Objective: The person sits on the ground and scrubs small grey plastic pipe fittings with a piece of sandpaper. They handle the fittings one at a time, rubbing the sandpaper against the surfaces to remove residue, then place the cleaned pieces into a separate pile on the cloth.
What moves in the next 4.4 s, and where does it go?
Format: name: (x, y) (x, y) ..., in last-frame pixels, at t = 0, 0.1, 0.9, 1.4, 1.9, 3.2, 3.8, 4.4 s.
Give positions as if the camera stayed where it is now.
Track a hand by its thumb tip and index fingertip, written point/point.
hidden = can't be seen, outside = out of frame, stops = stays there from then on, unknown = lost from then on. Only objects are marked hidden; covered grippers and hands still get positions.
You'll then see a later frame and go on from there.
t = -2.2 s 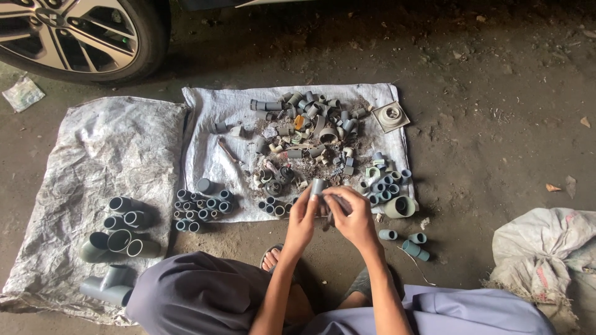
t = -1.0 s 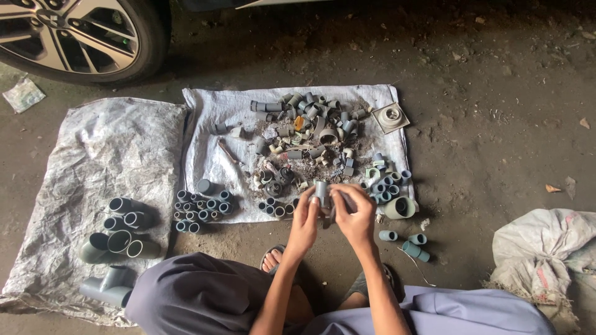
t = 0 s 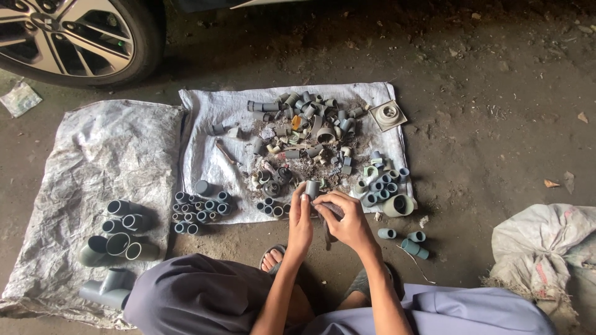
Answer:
left hand: (305, 199)/(308, 183) (307, 200)/(310, 183) (315, 200)/(323, 186) (306, 198)/(313, 187) (307, 196)/(316, 186) (313, 199)/(319, 185) (320, 203)/(318, 188) (321, 202)/(317, 189)
right hand: (318, 205)/(313, 203) (321, 201)/(317, 200) (328, 197)/(324, 194) (326, 197)/(325, 191) (327, 196)/(324, 191) (328, 200)/(325, 195) (326, 209)/(327, 201) (327, 209)/(327, 203)

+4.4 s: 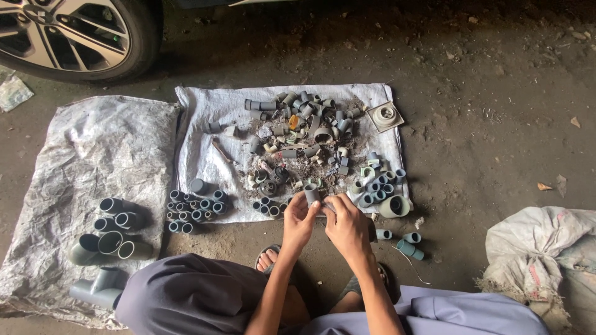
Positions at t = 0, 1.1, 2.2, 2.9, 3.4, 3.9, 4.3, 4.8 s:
left hand: (319, 203)/(315, 189) (319, 205)/(316, 191) (317, 204)/(316, 195) (318, 204)/(315, 190) (319, 204)/(318, 195) (319, 207)/(313, 203) (324, 206)/(317, 193) (322, 205)/(317, 185)

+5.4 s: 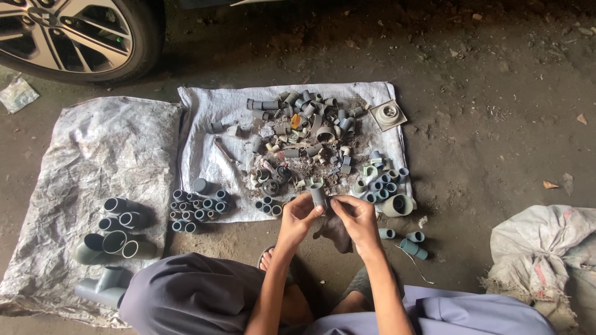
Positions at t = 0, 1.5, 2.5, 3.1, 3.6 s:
small grey pipe fitting: (319, 197) (324, 180) (311, 184) (321, 192) (328, 191)
brown sandpaper piece: (334, 229) (333, 214) (330, 215) (336, 201) (336, 208)
left hand: (325, 207)/(322, 191) (327, 188)/(325, 176) (309, 195)/(305, 182) (326, 200)/(322, 195) (325, 198)/(328, 193)
right hand: (331, 202)/(327, 200) (335, 182)/(331, 182) (324, 183)/(322, 179) (330, 184)/(328, 184) (336, 190)/(334, 187)

